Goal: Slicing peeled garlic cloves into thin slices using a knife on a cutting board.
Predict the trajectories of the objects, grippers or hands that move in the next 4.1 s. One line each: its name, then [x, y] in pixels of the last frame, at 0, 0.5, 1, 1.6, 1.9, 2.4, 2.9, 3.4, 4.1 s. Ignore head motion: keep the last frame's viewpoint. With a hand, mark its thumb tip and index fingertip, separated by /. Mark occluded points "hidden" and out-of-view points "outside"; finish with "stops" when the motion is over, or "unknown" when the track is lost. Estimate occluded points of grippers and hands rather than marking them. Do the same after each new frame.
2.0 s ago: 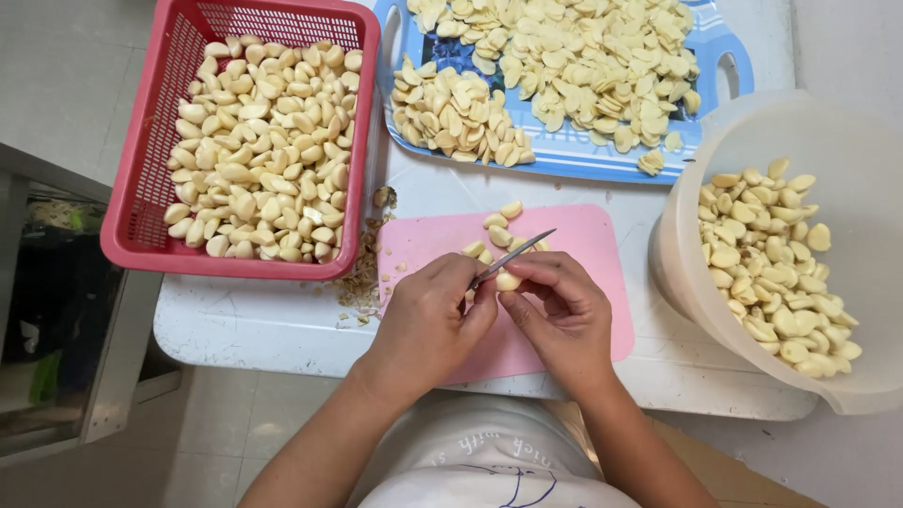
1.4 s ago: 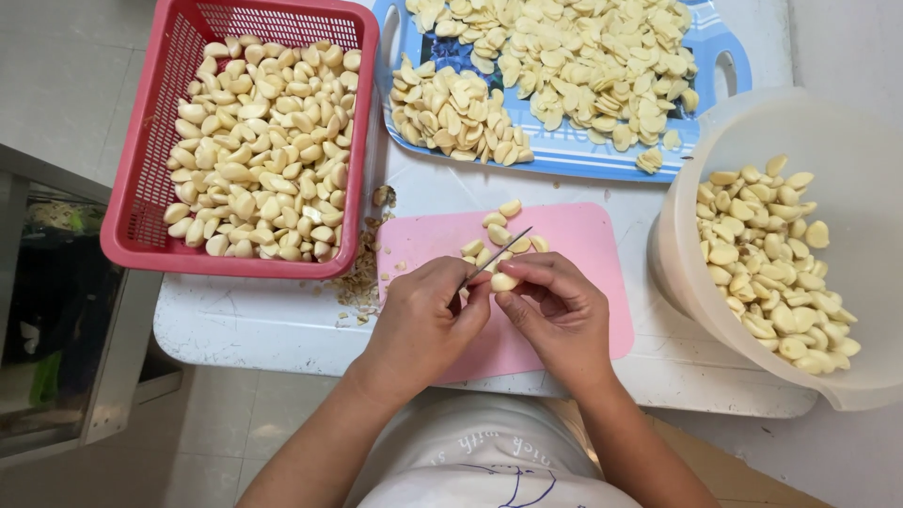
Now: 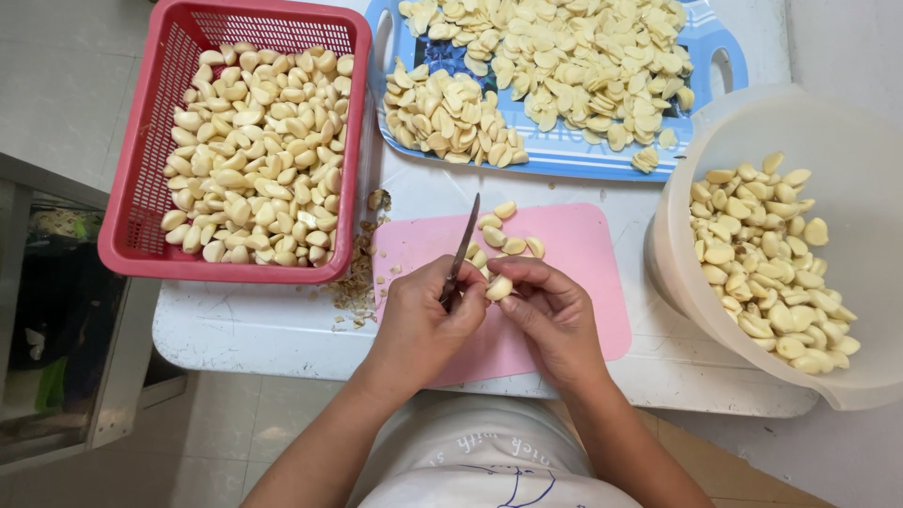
small paring knife: [463, 251] [424, 254] [383, 282] [406, 317] [394, 329] [505, 349] [493, 356] [469, 314] [410, 278]
peeled garlic clove: [498, 288] [498, 293] [508, 303] [558, 290] [553, 292] [564, 288] [588, 282] [581, 293] [582, 291]
pink cutting board: [501, 295] [501, 295] [501, 295] [501, 295] [501, 295] [501, 295] [501, 295] [501, 295] [488, 279]
left hand: [478, 283]/[482, 290] [443, 285]/[448, 285] [360, 321]/[359, 311] [383, 379]/[395, 337] [372, 364]/[376, 313] [481, 376]/[484, 346] [459, 389]/[473, 353] [446, 350]/[449, 313] [398, 330]/[393, 273]
right hand: [501, 298]/[504, 265] [508, 308]/[511, 263] [516, 322]/[527, 278] [556, 307]/[561, 274] [553, 305]/[555, 279] [562, 299]/[569, 274] [587, 294]/[596, 270] [579, 304]/[592, 278] [581, 305]/[591, 277]

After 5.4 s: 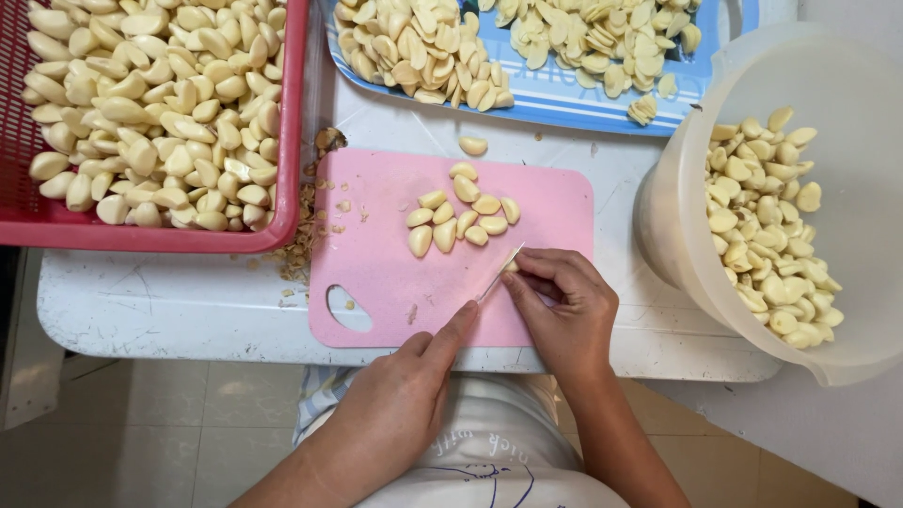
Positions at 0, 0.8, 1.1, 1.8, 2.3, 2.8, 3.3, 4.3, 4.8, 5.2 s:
small paring knife: [495, 279] [498, 273] [501, 268] [497, 274] [496, 273] [497, 279] [498, 276] [506, 259] [502, 265] [501, 264]
left hand: [440, 383]/[470, 306] [442, 374]/[474, 298] [446, 370]/[478, 294] [446, 369]/[477, 296] [447, 364]/[478, 287] [442, 374]/[474, 298] [431, 375]/[476, 295] [442, 359]/[482, 283] stops

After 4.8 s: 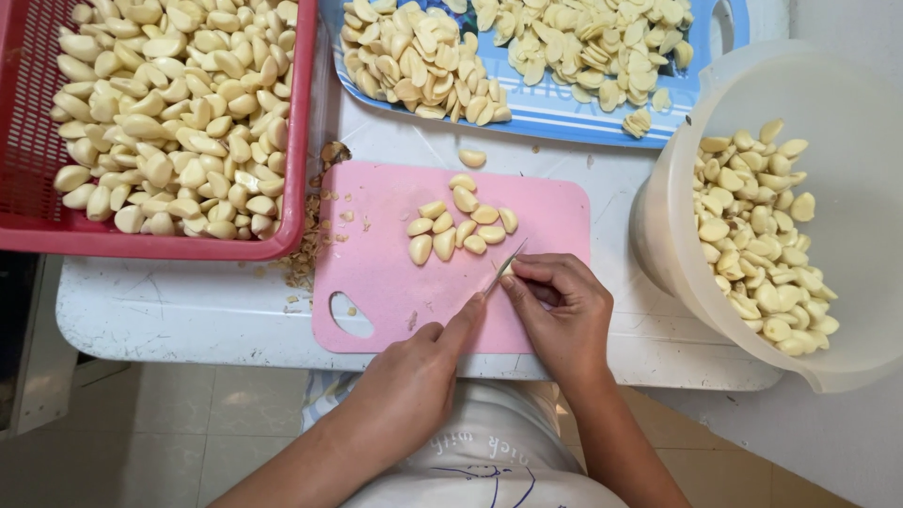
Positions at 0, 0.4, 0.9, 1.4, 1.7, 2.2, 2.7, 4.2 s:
left hand: [441, 369]/[476, 300] [436, 366]/[475, 294] [446, 368]/[474, 301] [447, 366]/[477, 297] [447, 366]/[478, 299] [448, 362]/[479, 296] [448, 360]/[477, 298] [454, 359]/[487, 285]

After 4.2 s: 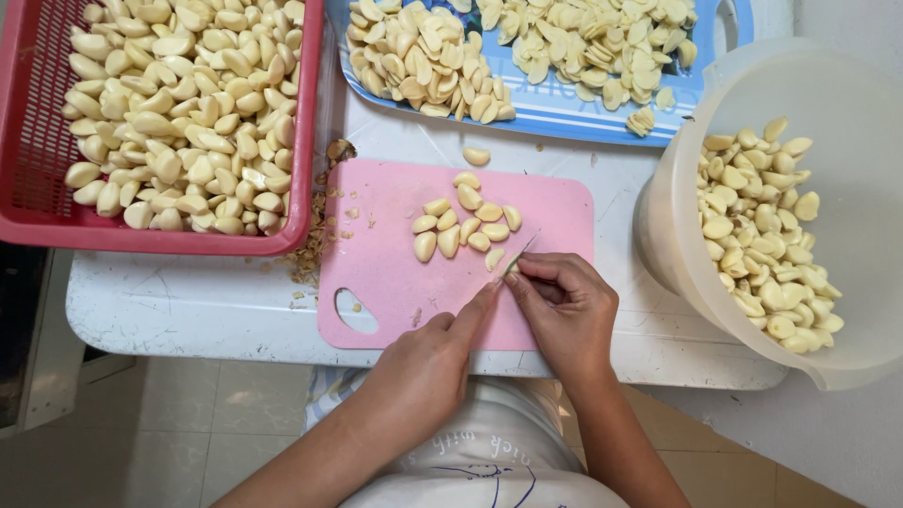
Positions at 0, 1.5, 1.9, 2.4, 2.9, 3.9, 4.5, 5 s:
left hand: [458, 355]/[492, 282] [451, 347]/[489, 278] [451, 352]/[481, 291] [449, 362]/[480, 296] [458, 350]/[489, 286] [451, 348]/[483, 286] [451, 364]/[480, 296] [450, 365]/[478, 297]

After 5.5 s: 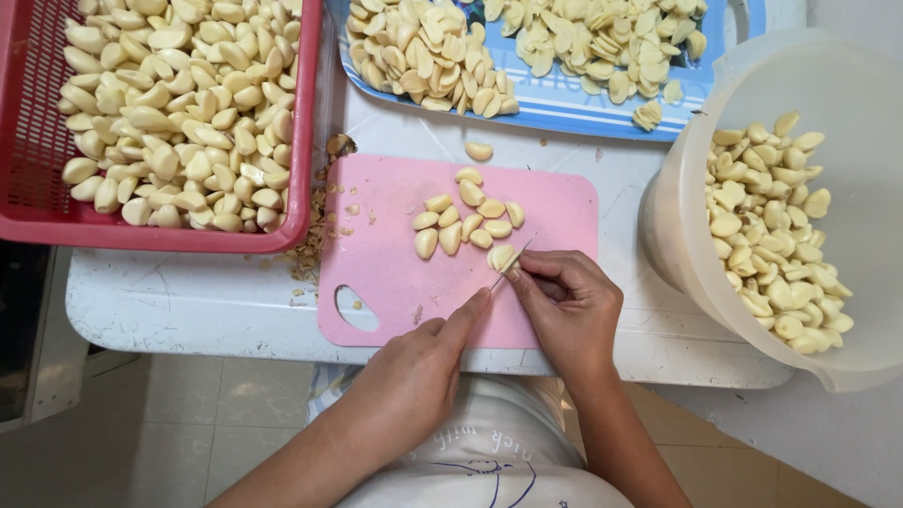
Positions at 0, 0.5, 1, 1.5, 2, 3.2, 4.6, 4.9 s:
small paring knife: [505, 270] [513, 259] [522, 248] [505, 264] [504, 274] [511, 265] [503, 271] [505, 274]
left hand: [454, 358]/[483, 292] [461, 348]/[491, 281] [469, 333]/[500, 270] [446, 358]/[483, 286] [451, 367]/[481, 297] [457, 355]/[488, 287] [446, 358]/[479, 293] [450, 367]/[481, 300]

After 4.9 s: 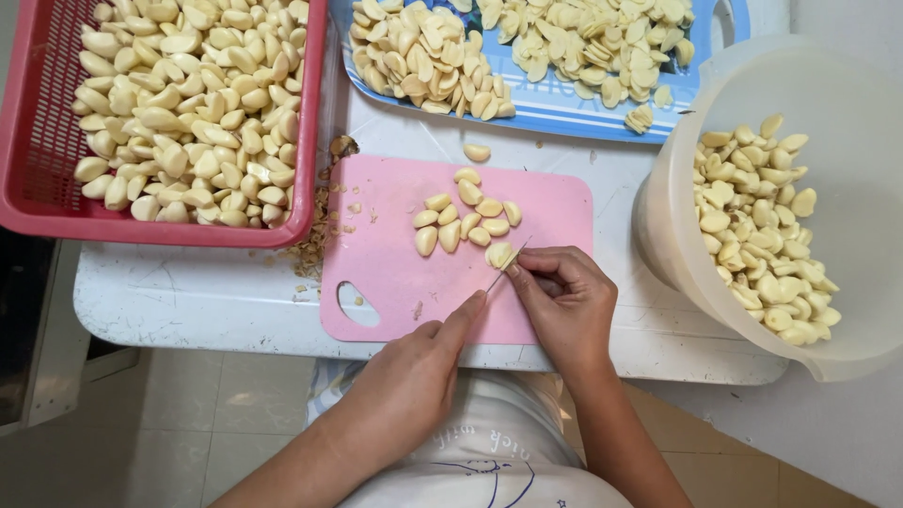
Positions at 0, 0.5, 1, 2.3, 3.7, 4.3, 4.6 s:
small paring knife: [502, 270] [499, 273] [505, 265] [518, 248] [503, 269] [511, 259] [517, 249]
left hand: [449, 361]/[479, 295] [450, 361]/[477, 296] [451, 357]/[483, 290] [465, 333]/[497, 268] [455, 356]/[482, 292] [463, 343]/[492, 282] [463, 334]/[496, 269]

